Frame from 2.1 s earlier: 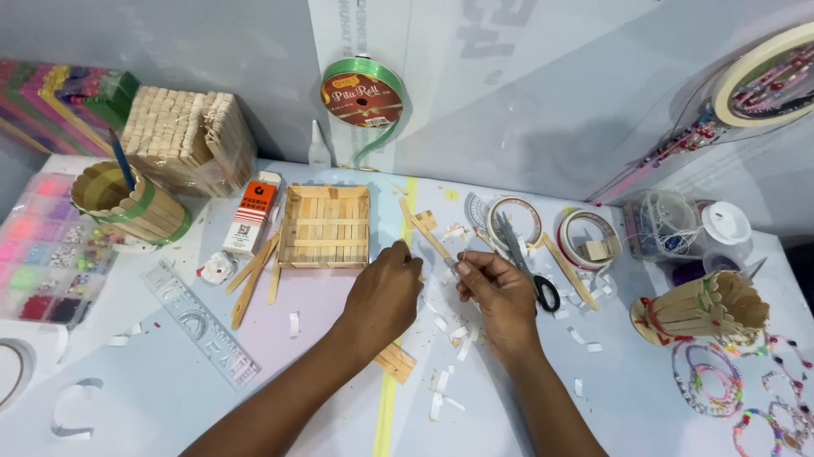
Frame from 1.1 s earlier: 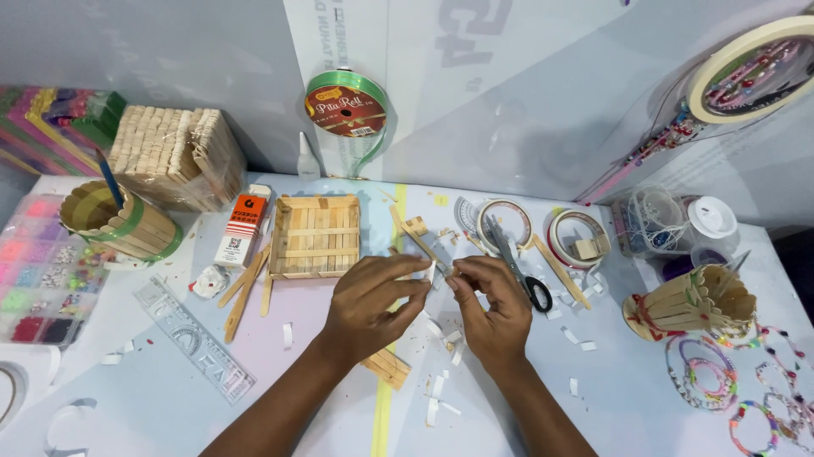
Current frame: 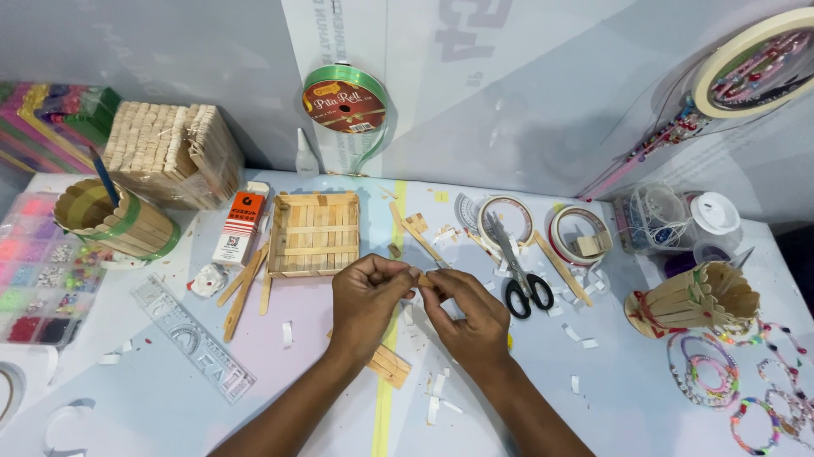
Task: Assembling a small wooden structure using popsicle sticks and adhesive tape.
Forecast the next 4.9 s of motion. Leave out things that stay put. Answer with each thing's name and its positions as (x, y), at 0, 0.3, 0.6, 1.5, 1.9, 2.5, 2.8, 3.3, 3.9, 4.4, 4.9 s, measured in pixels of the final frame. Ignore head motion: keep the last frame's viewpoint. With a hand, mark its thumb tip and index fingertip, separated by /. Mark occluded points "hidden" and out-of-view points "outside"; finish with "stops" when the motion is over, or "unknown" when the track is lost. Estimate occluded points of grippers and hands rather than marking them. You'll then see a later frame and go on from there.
left hand: (414, 273)/(410, 273) (412, 268)/(409, 263) (414, 270)/(411, 263) (426, 289)/(429, 276) (427, 290)/(430, 275) (428, 290)/(432, 277) (429, 290)/(430, 276) (432, 294)/(432, 274) (426, 282)/(428, 271) (429, 284)/(429, 279) (418, 280)/(420, 286)
right hand: (424, 284)/(425, 271) (427, 282)/(426, 268) (423, 281)/(425, 267) (430, 297)/(435, 280) (434, 296)/(436, 278) (436, 293)/(436, 277) (435, 293)/(435, 277) (435, 292)/(438, 278) (443, 284)/(441, 275) (442, 288)/(442, 283) (433, 294)/(427, 282)

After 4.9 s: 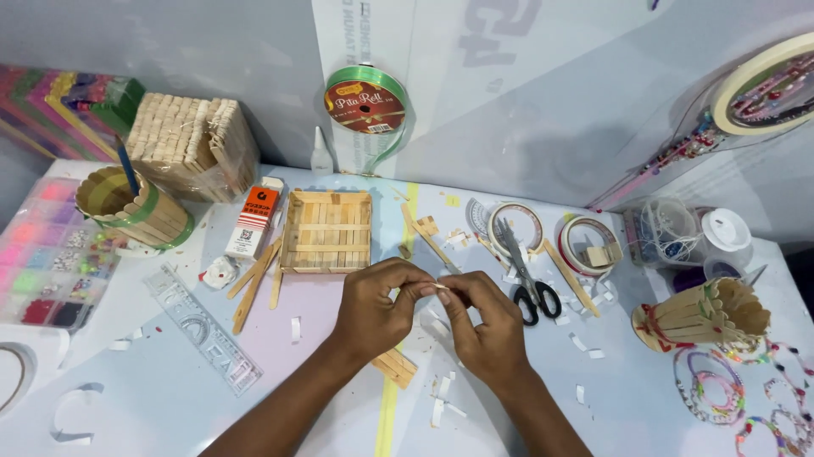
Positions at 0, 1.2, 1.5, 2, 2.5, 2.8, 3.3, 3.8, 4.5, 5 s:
square popsicle-stick tray: (327, 231) (327, 231) (327, 231) (328, 232) (344, 223) (375, 217) (378, 217) (372, 225) (363, 225) (308, 208)
small wooden stick piece: (439, 287) (415, 285) (412, 278) (410, 281) hidden hidden hidden hidden hidden hidden
left hand: (432, 280)/(433, 286) (403, 271)/(410, 287) (391, 246)/(390, 252) (293, 227)/(276, 204) (291, 221)/(287, 188) (338, 221)/(301, 160) (343, 225)/(332, 185) (336, 213)/(326, 180) (345, 226)/(328, 178) (284, 192)/(258, 163)
right hand: (446, 295)/(440, 282) (424, 291)/(412, 298) (427, 282)/(416, 286) (418, 285)/(414, 276) (377, 246)/(385, 242) (420, 222)/(422, 218) (439, 217)/(441, 211) (433, 216)/(433, 213) (398, 263)/(388, 262) (375, 343)/(394, 331)

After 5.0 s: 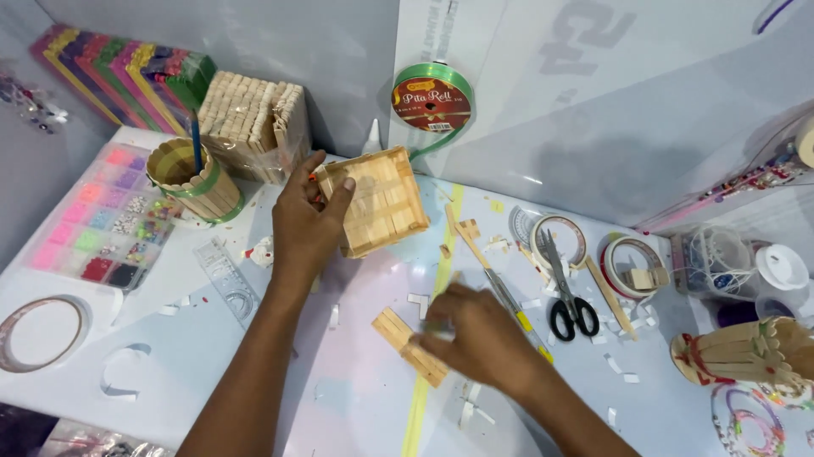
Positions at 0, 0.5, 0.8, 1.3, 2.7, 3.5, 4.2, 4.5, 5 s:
square popsicle-stick tray: (374, 201) (371, 223) (374, 226) (382, 235) stops
flat popsicle-stick panel: (410, 347) (412, 348) (437, 304) (462, 280) (422, 257) (363, 197) (363, 195) (369, 196) (375, 201)
small wooden stick piece: hidden hidden hidden hidden (480, 276) (460, 282) (473, 281) stops
left hand: (348, 182)/(323, 151) (344, 194)/(330, 178) (350, 214)/(330, 183) (365, 207)/(355, 180) (423, 254)/(424, 203) (355, 193)/(332, 147) (356, 190)/(331, 145) (362, 190)/(340, 144) (373, 197)/(352, 152)
right hand: (416, 341)/(434, 331) (425, 358)/(427, 351) (455, 302)/(457, 308) (479, 288)/(481, 275) (488, 285)/(485, 281) (476, 289)/(465, 275) (494, 263)/(484, 257) (445, 302)/(429, 295) (459, 305)/(452, 302)

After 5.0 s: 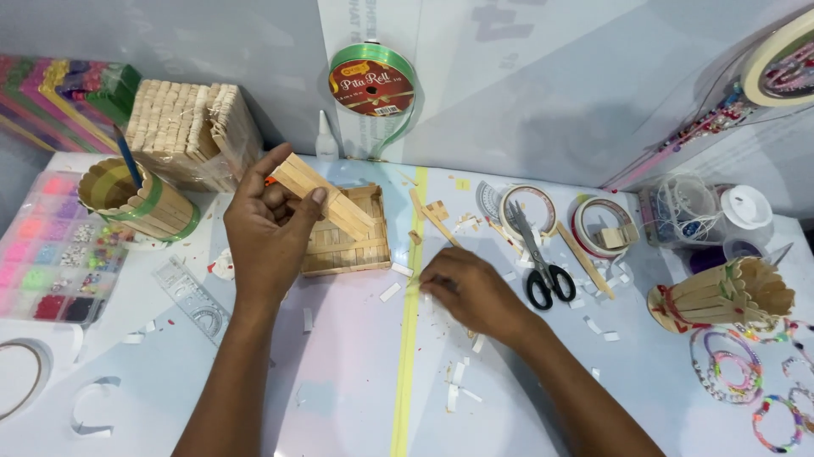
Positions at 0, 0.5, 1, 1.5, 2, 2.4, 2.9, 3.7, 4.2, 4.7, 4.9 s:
yellow utility knife: (499, 295) (499, 295) (499, 295) (499, 295) (499, 295) (499, 295) (505, 288) (516, 274) (506, 283) stops
right hand: (429, 290)/(422, 288) (471, 248)/(469, 240) (443, 278)/(432, 274) (454, 266)/(447, 265) (473, 241)/(465, 234) (483, 228)/(475, 225) (455, 251)/(445, 250) (490, 282)/(490, 271) (452, 304)/(447, 291) (442, 286)/(434, 275) (422, 305)/(415, 294)

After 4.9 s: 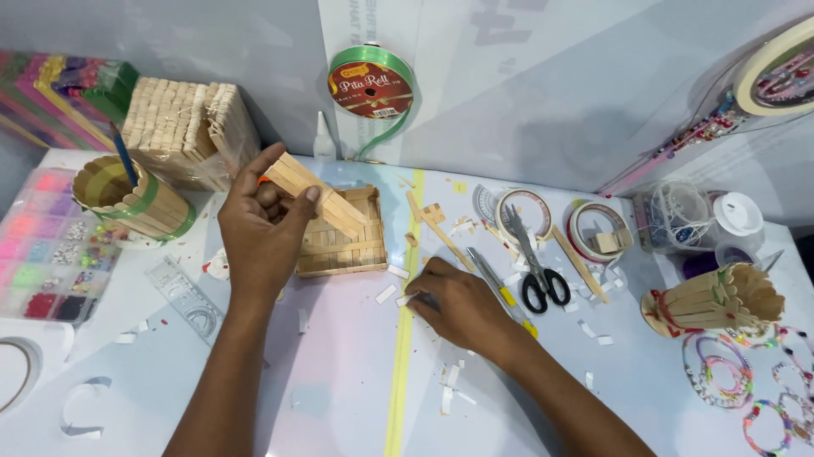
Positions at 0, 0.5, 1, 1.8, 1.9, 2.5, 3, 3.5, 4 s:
flat popsicle-stick panel: (315, 196) (346, 203) (347, 205) (346, 204) (346, 204) (342, 206) (343, 207) (384, 311) (354, 350)
small white-taped stick piece: (407, 300) (406, 304) (395, 314) stops
small white-taped stick piece: (398, 272) (398, 272) (398, 272) (398, 272) (398, 272) (395, 272) (388, 300) stops
left hand: (312, 194)/(281, 151) (334, 202)/(310, 158) (335, 205)/(313, 160) (334, 202)/(312, 159) (333, 201)/(311, 160) (329, 203)/(308, 161) (332, 204)/(312, 160) (384, 290)/(395, 260) (361, 313)/(373, 301)
right hand: (417, 306)/(410, 296) (422, 305)/(419, 300) (405, 307)/(396, 309) (404, 298)/(398, 294) (409, 294)/(401, 290) (404, 283)/(399, 272) (432, 248)/(425, 243) (410, 215)/(421, 213) (434, 192)/(430, 194)

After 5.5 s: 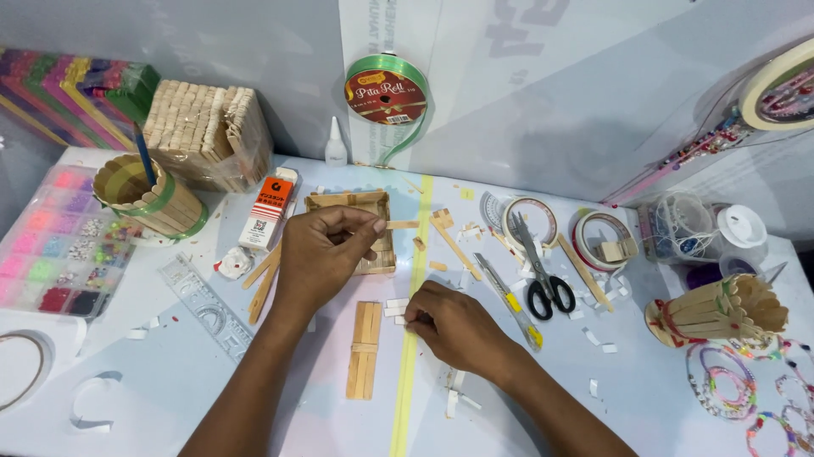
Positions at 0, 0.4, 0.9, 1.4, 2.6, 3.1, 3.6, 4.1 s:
small white-taped stick piece: (402, 320) (406, 325) (437, 282) (449, 256) (425, 232) (421, 231) (409, 221) (419, 233)
short thin wooden stick: (402, 225) (398, 239) (424, 276) (449, 246) (434, 226) (430, 222) (418, 210) (430, 225)
white tape backing scraps: (455, 392) (455, 392) (455, 392) (455, 392) hidden (477, 329) (466, 339) hidden
left hand: (380, 225)/(381, 220) (376, 227)/(378, 216) (423, 264)/(432, 259) (435, 261)/(428, 232) (421, 245)/(413, 230) (415, 245)/(407, 224) (404, 234)/(394, 213) (412, 246)/(407, 227)
right hand: (417, 326)/(414, 322) (418, 327)/(412, 324) (446, 293)/(444, 286) (454, 263)/(451, 254) (441, 430)/(443, 400) (477, 326)/(472, 309) (471, 331)/(457, 328) (454, 305)/(447, 294)

